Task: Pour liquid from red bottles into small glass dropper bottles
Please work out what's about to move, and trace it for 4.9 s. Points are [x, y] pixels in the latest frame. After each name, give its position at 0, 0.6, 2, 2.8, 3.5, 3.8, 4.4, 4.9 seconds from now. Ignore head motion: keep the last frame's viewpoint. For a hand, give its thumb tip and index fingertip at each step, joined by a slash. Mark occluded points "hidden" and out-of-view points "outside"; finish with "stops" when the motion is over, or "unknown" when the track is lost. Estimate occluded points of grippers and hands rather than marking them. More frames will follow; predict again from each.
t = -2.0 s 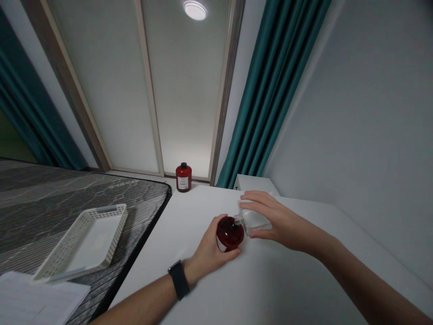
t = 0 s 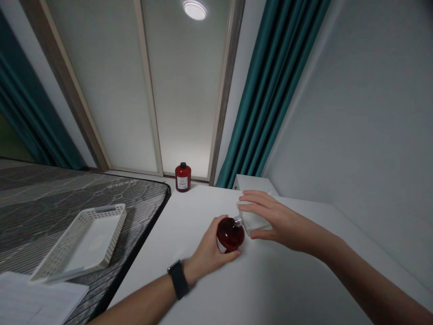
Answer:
clear square glass bottle: [255, 218] [255, 218] [252, 221] [250, 225] [255, 210] [249, 191] [233, 193] [230, 183]
left hand: [238, 252]/[229, 218] [238, 252]/[229, 218] [233, 245]/[224, 212] [231, 241]/[224, 208] [211, 202]/[215, 195] [224, 191]/[226, 185] [230, 192]/[228, 178] [226, 185]/[226, 173]
right hand: [250, 237]/[236, 212] [251, 236]/[236, 213] [250, 228]/[254, 202] [249, 228]/[255, 213] [252, 216]/[263, 199] [246, 201]/[256, 180] [234, 204]/[238, 179] [237, 223]/[239, 202]

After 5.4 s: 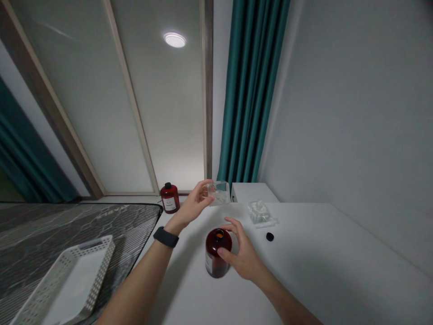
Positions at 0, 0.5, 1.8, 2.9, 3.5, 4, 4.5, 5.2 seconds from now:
uncapped red bottle with white label: [218, 253] [226, 234] stops
clear square glass bottle: [218, 192] [224, 195] [226, 200] stops
left hand: [214, 197]/[214, 183] [220, 199]/[219, 184] [221, 208]/[225, 188] [222, 212]/[222, 185] stops
right hand: [220, 251]/[225, 220] [226, 231]/[235, 205] [232, 207]/[229, 189] [235, 210]/[231, 192] stops

